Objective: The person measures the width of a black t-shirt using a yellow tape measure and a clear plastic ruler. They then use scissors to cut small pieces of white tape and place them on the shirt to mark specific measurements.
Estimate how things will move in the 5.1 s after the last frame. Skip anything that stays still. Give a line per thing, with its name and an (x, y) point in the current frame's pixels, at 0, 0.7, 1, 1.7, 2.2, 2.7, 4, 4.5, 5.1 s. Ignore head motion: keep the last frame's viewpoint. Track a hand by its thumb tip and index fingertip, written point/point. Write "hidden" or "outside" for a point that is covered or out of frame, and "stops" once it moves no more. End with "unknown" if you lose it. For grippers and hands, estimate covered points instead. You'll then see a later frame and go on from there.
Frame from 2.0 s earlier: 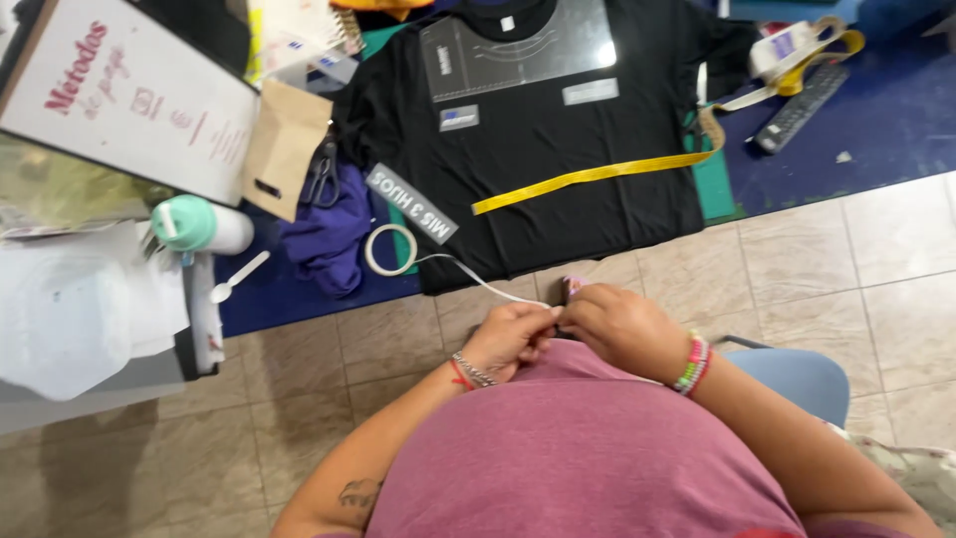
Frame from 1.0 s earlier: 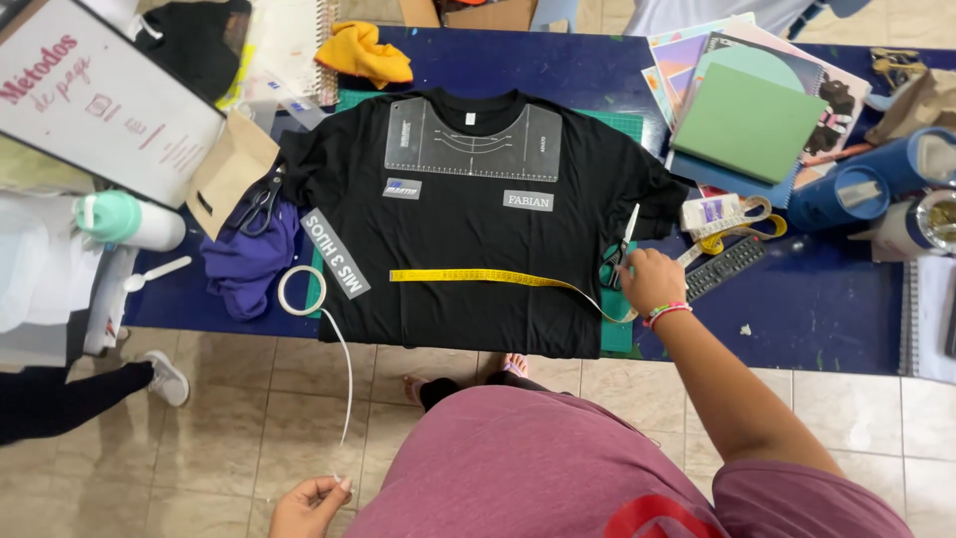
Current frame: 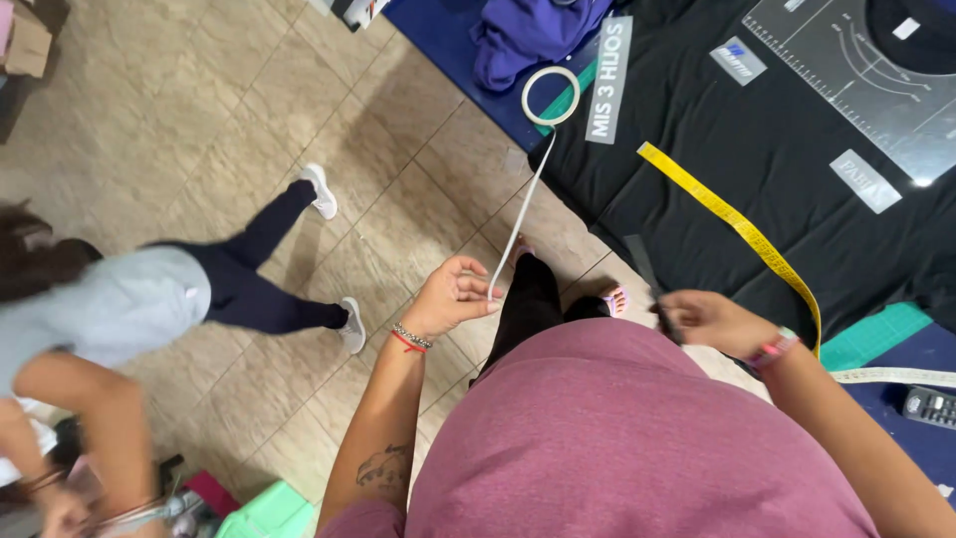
yellow tape measure: (762, 247) (762, 247) (762, 247) (762, 247) (762, 247) (762, 247) (780, 261) (788, 204) (821, 162)
black-handled scissors: (654, 291) (557, 266) (566, 271) (864, 352) stops
strip of white tape: (499, 272) (504, 287) (499, 297) (659, 238) (794, 291) (835, 237) (892, 337) (952, 269) outside
left hand: (497, 308)/(485, 272) (505, 326)/(506, 289) (501, 323)/(503, 285) (621, 234)/(662, 238) (763, 257)/(788, 283) (780, 156)/(808, 205) (670, 165)/(686, 153) (695, 85)/(699, 71) (696, 53)/(694, 41)
right hand: (676, 345)/(657, 308) (561, 285)/(554, 276) (568, 303)/(562, 288) (824, 374)/(872, 377) (843, 317)/(882, 282) (859, 258)/(856, 254) (787, 316)/(879, 305) (854, 304)/(953, 265) (912, 251)/outside

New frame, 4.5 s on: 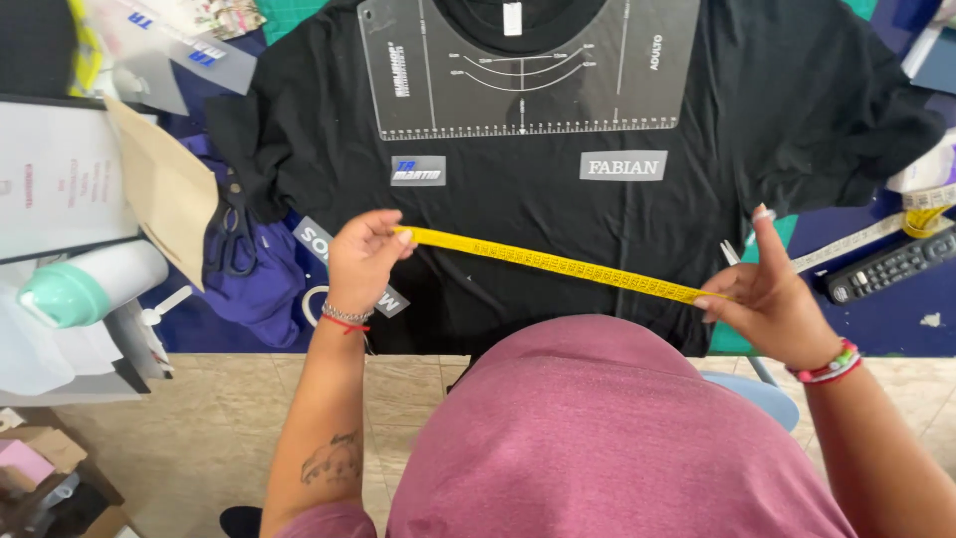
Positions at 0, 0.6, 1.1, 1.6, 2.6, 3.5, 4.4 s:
yellow tape measure: (575, 269) (570, 192) (569, 187) stops
strip of white tape: (763, 214) (798, 147) (862, 122) (848, 105) (849, 94) stops
left hand: (406, 235)/(398, 216) (382, 195)/(369, 187) (378, 189)/(371, 184) stops
right hand: (706, 311)/(761, 210) (723, 189)/(826, 117) (722, 182)/(847, 115) (717, 181)/(833, 104) (716, 178)/(823, 98) stops

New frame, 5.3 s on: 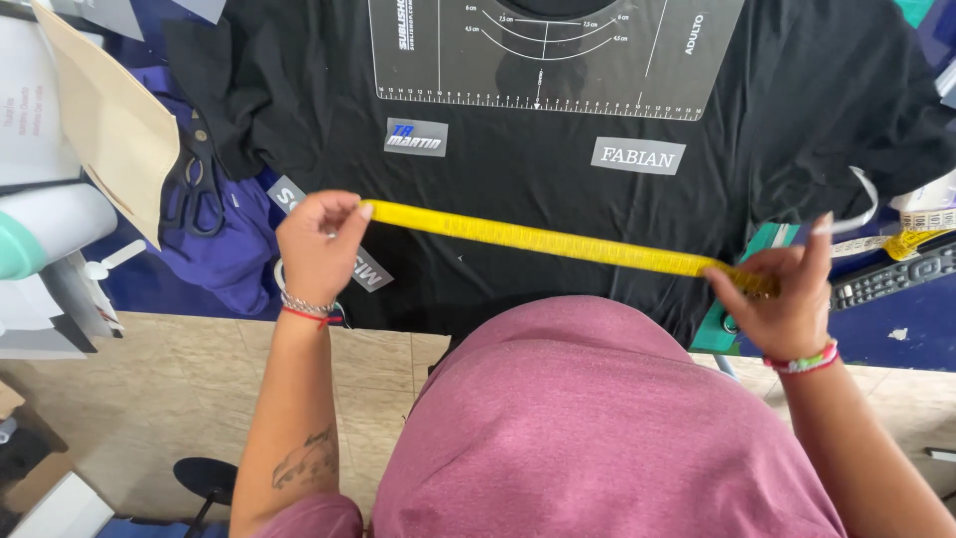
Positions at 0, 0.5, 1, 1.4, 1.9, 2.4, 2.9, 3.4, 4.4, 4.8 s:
yellow tape measure: (575, 247) (581, 197) (571, 176) (575, 175) stops
strip of white tape: (863, 209) (883, 145) (862, 116) (865, 112) (868, 109) (869, 107) (874, 101) (876, 96) stops
left hand: (364, 207)/(358, 201) (363, 176)/(355, 171) (369, 152)/(363, 149) stops
right hand: (714, 275)/(827, 221) (731, 209)/(861, 148) (726, 190)/(845, 122) (727, 187)/(845, 117) (727, 184)/(846, 114) (729, 183)/(846, 113) (729, 181)/(847, 109) stops

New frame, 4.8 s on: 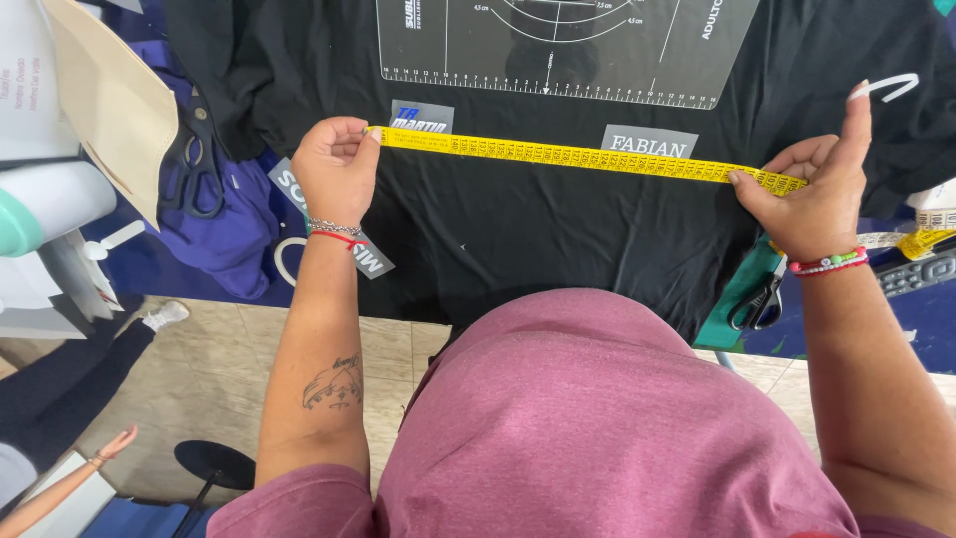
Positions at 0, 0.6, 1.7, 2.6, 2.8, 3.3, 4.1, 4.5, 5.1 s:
yellow tape measure: (583, 157) (592, 158) (621, 162) (619, 164) (618, 165) (617, 164) (612, 164) (620, 206) (599, 273)
strip of white tape: (898, 81) (895, 81) (894, 84) (895, 84) (894, 83) (896, 83) (876, 100) (799, 222) (682, 288)
left hand: (373, 130)/(368, 129) (368, 129)/(363, 108) (583, 160)/(629, 123) (582, 158)/(625, 122) (583, 159)/(625, 122) (584, 158)/(625, 123) (563, 158)/(587, 132) (528, 183)/(529, 179) (497, 294)/(490, 280)
right hand: (740, 173)/(862, 92) (740, 177)/(863, 91) (740, 178)/(861, 94) (742, 179)/(860, 96) (742, 179)/(860, 96) (742, 180)/(858, 94) (741, 180)/(858, 99) (703, 267)/(770, 250) (673, 341)/(681, 309)

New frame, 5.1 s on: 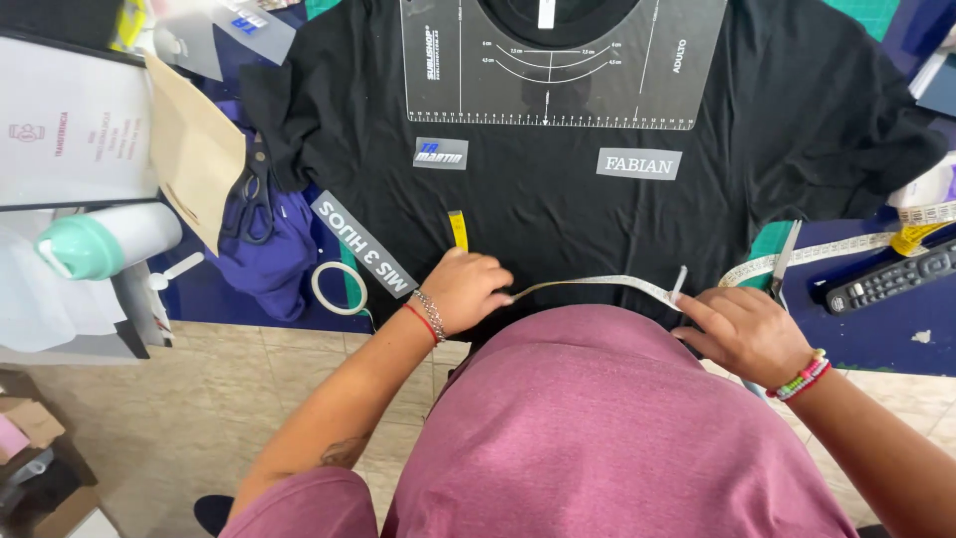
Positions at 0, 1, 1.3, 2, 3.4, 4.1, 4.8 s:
yellow tape measure: (605, 279) (628, 276) stops
strip of white tape: (680, 282) (647, 200) (642, 186) (635, 180) (637, 174) stops
left hand: (511, 301)/(504, 289) (607, 193)/(604, 200) (607, 178)/(593, 191) (601, 171)/(585, 183) (599, 169)/(585, 177) (578, 170)/(569, 166) (622, 233)/(624, 181)
right hand: (677, 334)/(680, 300) (695, 202)/(700, 203) (687, 188)/(693, 192) (677, 181)/(695, 190) (682, 197)/(684, 166) (699, 202)/(703, 170) (701, 201)/(710, 169)

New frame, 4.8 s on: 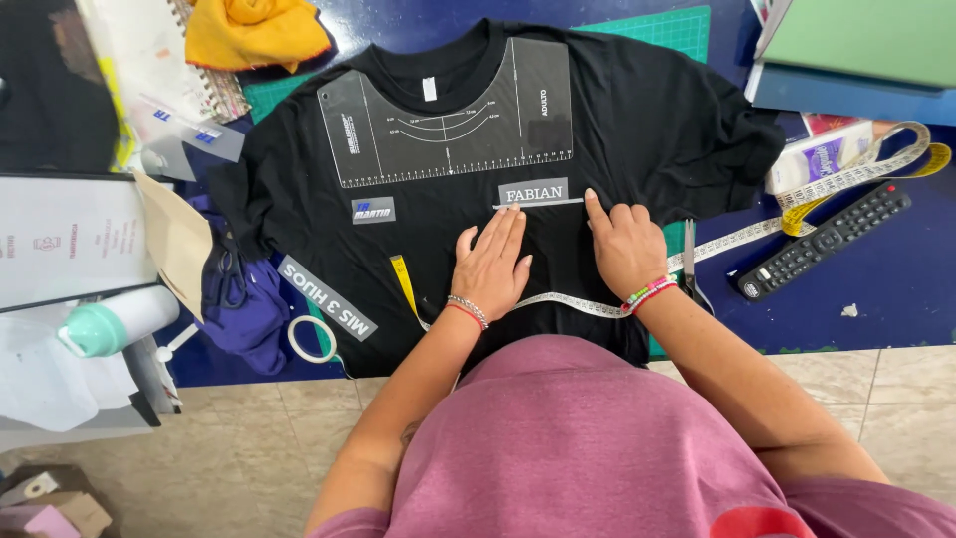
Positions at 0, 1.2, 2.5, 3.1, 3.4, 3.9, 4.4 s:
black-handled scissors: (689, 269) (689, 269) (611, 312) (442, 415) (385, 441) (383, 424) (403, 431)
strip of white tape: hidden hidden (415, 367) (396, 426) (370, 460) (376, 459) (353, 455)
left hand: (530, 258)/(524, 214) (436, 334)/(413, 290) (424, 365)/(410, 361) (401, 435)/(401, 431) (364, 457)/(364, 450) (372, 459)/(376, 449) (354, 456)/(355, 446)
right hand: (591, 221)/(589, 193) (713, 335)/(738, 320) (605, 340)/(619, 314) (458, 438)/(459, 402) (396, 456)/(402, 436) (398, 438)/(401, 418) (422, 457)/(415, 410)

